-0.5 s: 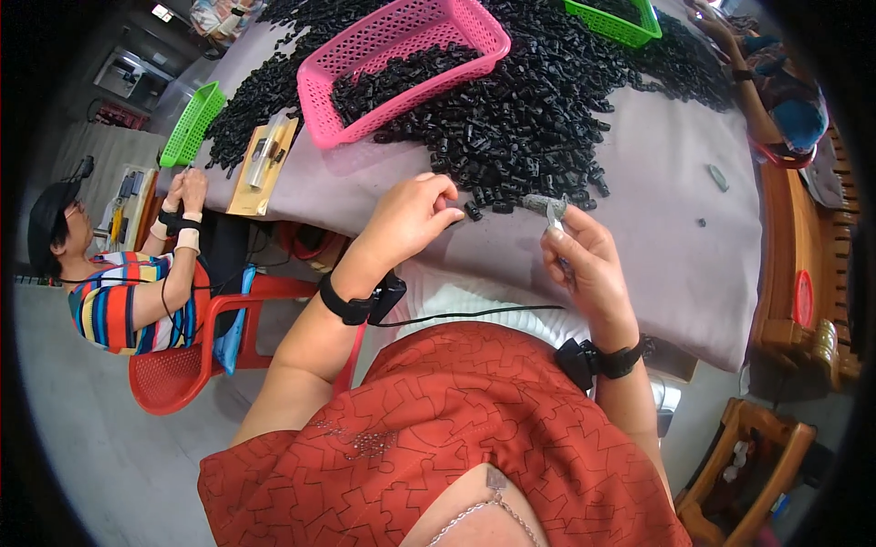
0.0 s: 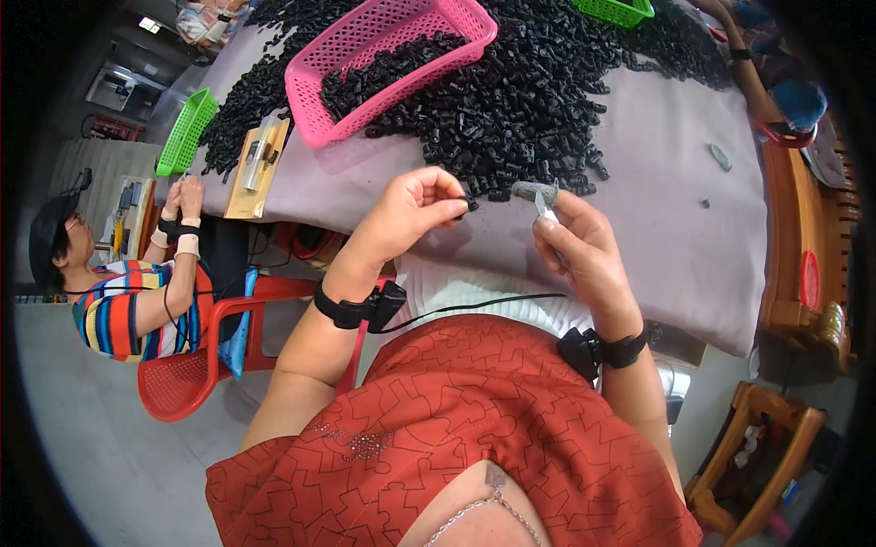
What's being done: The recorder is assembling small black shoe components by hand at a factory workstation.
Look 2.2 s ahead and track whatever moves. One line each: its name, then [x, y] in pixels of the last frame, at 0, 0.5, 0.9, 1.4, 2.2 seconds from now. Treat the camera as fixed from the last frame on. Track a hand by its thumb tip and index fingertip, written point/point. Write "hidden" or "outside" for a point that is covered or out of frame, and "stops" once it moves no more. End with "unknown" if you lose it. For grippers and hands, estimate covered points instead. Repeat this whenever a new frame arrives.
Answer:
small black plastic component: [469, 204] [501, 206] [502, 216] [502, 216] [476, 194]
small trimming knife: [546, 216] [531, 237] [527, 240] [525, 241] [555, 209]
left hand: [458, 205]/[458, 199] [491, 190]/[504, 179] [496, 198]/[514, 183] [495, 200]/[516, 187] [469, 179]/[488, 172]
right hand: [540, 219]/[535, 217] [528, 247]/[513, 196] [522, 250]/[506, 202] [522, 252]/[505, 199] [547, 206]/[541, 208]

